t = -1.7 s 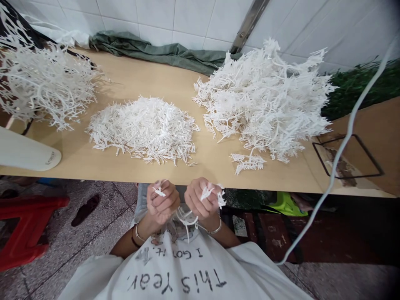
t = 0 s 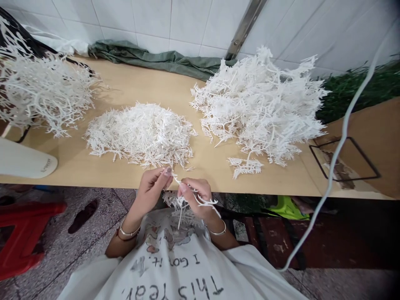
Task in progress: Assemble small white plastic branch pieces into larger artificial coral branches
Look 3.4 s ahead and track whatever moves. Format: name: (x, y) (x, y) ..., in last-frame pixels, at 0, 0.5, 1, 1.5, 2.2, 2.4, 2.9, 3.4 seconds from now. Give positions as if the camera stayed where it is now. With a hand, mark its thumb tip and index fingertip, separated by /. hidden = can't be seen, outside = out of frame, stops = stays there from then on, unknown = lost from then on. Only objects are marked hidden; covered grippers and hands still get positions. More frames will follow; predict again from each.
white plastic coral branch: (191, 200) (195, 198) (197, 191) (196, 189) (197, 191) (196, 195) (193, 201) (202, 210)
left hand: (172, 173)/(168, 191) (138, 139)/(137, 141) (160, 143)/(143, 144) (195, 179)/(192, 173) (190, 181)/(182, 178) (185, 176)/(174, 187) (176, 175)/(170, 191) (182, 167)/(171, 190)
right hand: (179, 185)/(179, 197) (204, 173)/(191, 189) (209, 162)/(194, 173) (210, 163)/(188, 159) (185, 184)/(194, 188) (187, 184)/(196, 192) (190, 193)/(198, 204) (210, 206)/(213, 212)

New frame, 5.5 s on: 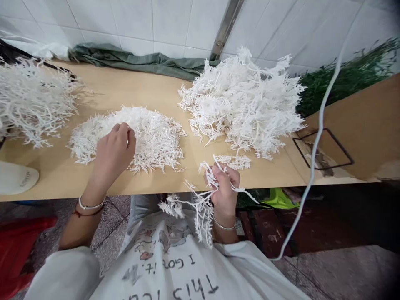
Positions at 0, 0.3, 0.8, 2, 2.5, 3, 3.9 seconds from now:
white plastic coral branch: (209, 196) (204, 192) (201, 192) (197, 196) (204, 210) (255, 214) (196, 197)
small white plastic sprig: hidden hidden hidden hidden (180, 208) (159, 175) (134, 138)
left hand: (132, 133)/(129, 140) (146, 126)/(129, 142) (141, 128)/(130, 136) (172, 176)/(176, 171) (172, 213)/(173, 224) unknown

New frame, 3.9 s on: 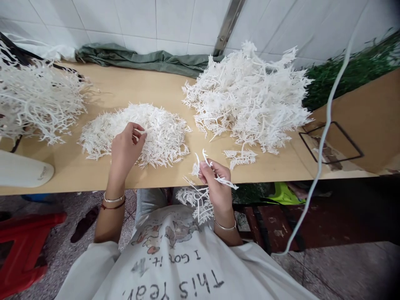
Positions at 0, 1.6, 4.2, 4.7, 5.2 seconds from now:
white plastic coral branch: (205, 187) (262, 195) (207, 192) (204, 187) (210, 189)
left hand: (146, 135)/(142, 132) (188, 220)/(178, 236) unknown
right hand: (201, 163)/(203, 179) (296, 166)/(281, 181) (228, 149)/(226, 168) (225, 149)/(224, 166) (232, 155)/(229, 174)

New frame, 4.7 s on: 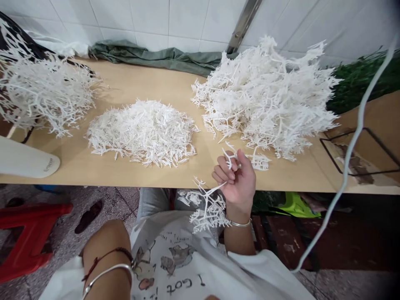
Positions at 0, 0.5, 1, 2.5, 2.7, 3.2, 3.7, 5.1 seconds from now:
white plastic coral branch: (211, 193) (218, 196) (215, 226) (166, 248) (167, 245) (178, 226) (177, 216) hidden
right hand: (238, 152)/(234, 172) (246, 159)/(240, 181) (240, 159)/(238, 179) (180, 263)/(167, 218) (169, 252)/(167, 236) (181, 215)/(185, 214) (180, 203)/(178, 202) unknown

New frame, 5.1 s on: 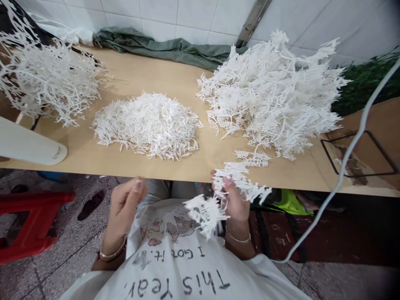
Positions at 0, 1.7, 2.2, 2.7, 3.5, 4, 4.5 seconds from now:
white plastic coral branch: hidden (261, 177) (229, 173) (221, 168) (227, 165) (232, 162) (217, 171)
left hand: (142, 185)/(140, 201) (172, 198)/(166, 216) (171, 114)/(157, 127) (213, 174)/(197, 166) (126, 178)/(130, 196) (163, 118)/(160, 106) (203, 160)/(195, 162)

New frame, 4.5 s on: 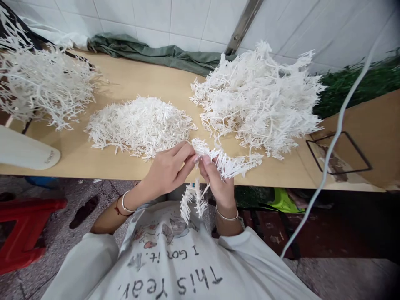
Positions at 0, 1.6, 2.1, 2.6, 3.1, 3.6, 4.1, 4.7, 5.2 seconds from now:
white plastic coral branch: (209, 171) hidden (206, 169) (199, 175) (206, 169) (202, 170) (202, 170) (171, 172) (177, 211)
left hand: (196, 161)/(189, 163) (142, 106)/(144, 120) (163, 109)/(158, 107) (181, 140)/(172, 153) (198, 128)/(185, 146) (194, 121)/(184, 140) (181, 137)/(184, 151) (183, 160)/(198, 154) (174, 190)/(192, 188)

